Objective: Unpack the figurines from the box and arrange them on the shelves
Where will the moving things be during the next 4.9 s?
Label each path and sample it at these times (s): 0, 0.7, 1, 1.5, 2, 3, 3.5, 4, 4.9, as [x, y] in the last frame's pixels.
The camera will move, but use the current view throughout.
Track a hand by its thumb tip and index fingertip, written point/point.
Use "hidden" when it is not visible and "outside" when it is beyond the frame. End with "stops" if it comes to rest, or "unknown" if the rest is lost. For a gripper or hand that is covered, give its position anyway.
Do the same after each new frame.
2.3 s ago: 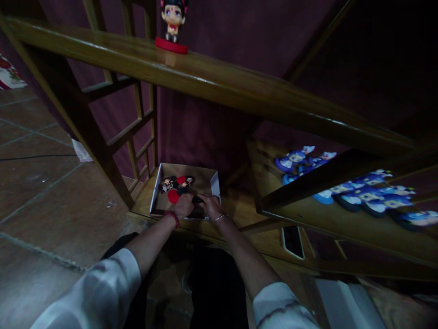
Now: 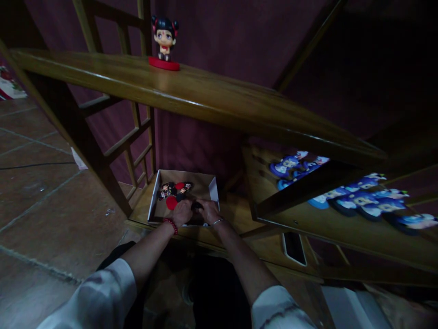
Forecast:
grinning black-haired figurine on red base: [196, 207] [196, 200] [197, 199] [195, 202] [193, 202] [195, 198] [194, 202] [197, 204] [201, 194]
left hand: [191, 210]/[194, 206] [192, 199]/[192, 199] [193, 203]/[190, 201] [195, 210]/[191, 204] [194, 213]/[191, 208] [195, 214]/[193, 202] [194, 215]/[192, 199] [200, 220]/[198, 198] [205, 216]/[194, 189]
right hand: [200, 211]/[193, 205] [198, 200]/[201, 194] [198, 201]/[200, 194] [198, 204]/[195, 192] [199, 205]/[194, 188] [199, 200]/[198, 182] [195, 203]/[197, 183] [203, 206]/[203, 183] [204, 204]/[207, 176]

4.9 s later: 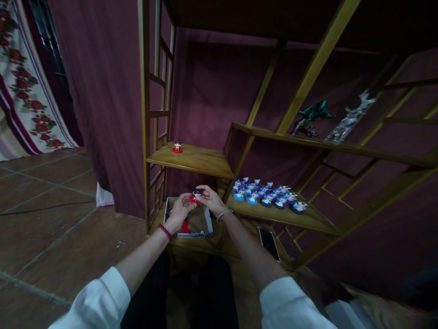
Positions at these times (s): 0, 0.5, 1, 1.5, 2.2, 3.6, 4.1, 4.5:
grinning black-haired figurine on red base: [195, 196] [195, 197] [194, 198] [196, 194] [192, 190] [198, 169] [203, 155] [201, 151]
left hand: [197, 204]/[192, 196] [197, 205]/[193, 195] [197, 203]/[193, 196] [197, 202]/[194, 195] [191, 199]/[190, 190] [200, 181]/[195, 174] [205, 166]/[200, 157] [203, 162]/[200, 155]
right hand: [196, 199]/[196, 189] [197, 199]/[196, 191] [198, 197]/[196, 188] [199, 194]/[197, 185] [198, 192]/[196, 181] [202, 168]/[198, 163] [203, 159]/[204, 151] [200, 156]/[201, 150]

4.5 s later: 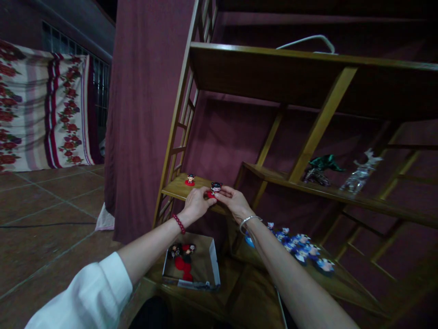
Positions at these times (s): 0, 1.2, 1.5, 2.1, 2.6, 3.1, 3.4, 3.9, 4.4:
grinning black-haired figurine on red base: [214, 190] [209, 192] [209, 192] [210, 192] [207, 184] [205, 183] stops
left hand: [216, 200]/[213, 193] [210, 199]/[208, 192] [208, 198]/[209, 191] [201, 202]/[206, 198] [202, 193]/[204, 194] [202, 192]/[203, 191] [206, 193]/[203, 194] stops
right hand: [214, 195]/[215, 189] [211, 203]/[210, 193] [210, 203]/[209, 191] [208, 202]/[208, 191] [205, 193]/[206, 184] [203, 192]/[205, 184] stops

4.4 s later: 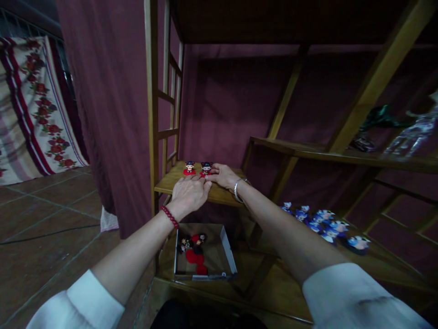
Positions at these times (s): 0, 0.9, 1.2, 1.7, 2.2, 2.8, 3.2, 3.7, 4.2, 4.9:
left hand: [211, 183]/[206, 183] [208, 188]/[204, 189] [212, 206]/[212, 192] [213, 235]/[220, 211] [210, 252]/[217, 230] [202, 279]/[206, 259] [201, 280]/[200, 284] [196, 269]/[195, 271] [197, 265]/[195, 267] [199, 263]/[197, 265]
right hand: [204, 180]/[204, 171] [218, 183]/[217, 178] [222, 191]/[217, 187] [227, 224]/[216, 218] [218, 242]/[211, 245] [213, 264]/[206, 262] [215, 270]/[210, 267] [207, 270]/[202, 266] [201, 254]/[199, 252] [198, 246]/[199, 248]

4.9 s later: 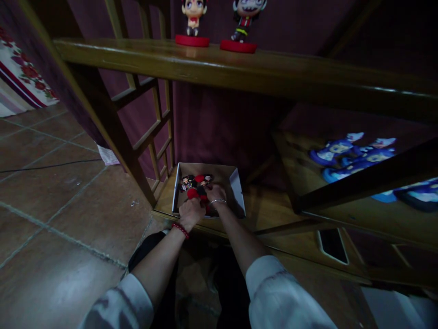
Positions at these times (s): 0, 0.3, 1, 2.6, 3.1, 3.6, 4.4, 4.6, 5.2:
right hand: [204, 187]/[205, 188] [207, 186]/[206, 187] [207, 192]/[207, 192] [213, 193]/[214, 190] [212, 197]/[213, 194] [211, 198]/[211, 195] [209, 187]/[206, 182] [193, 187]/[189, 181] [195, 186]/[194, 185]

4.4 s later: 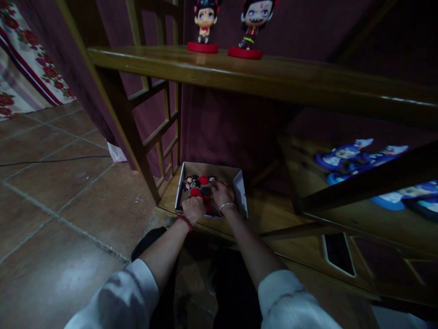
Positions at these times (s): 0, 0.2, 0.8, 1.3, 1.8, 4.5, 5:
left hand: [206, 205]/[201, 205] [203, 206]/[200, 205] [201, 206]/[199, 203] [201, 199]/[202, 200] [199, 189]/[201, 190] [201, 204]/[203, 205] [202, 202]/[200, 203]
right hand: [213, 188]/[210, 183] [196, 187]/[193, 180] [199, 186]/[197, 185] [207, 188]/[208, 185] [204, 192]/[208, 190] [216, 197]/[217, 194] [214, 198]/[215, 194]

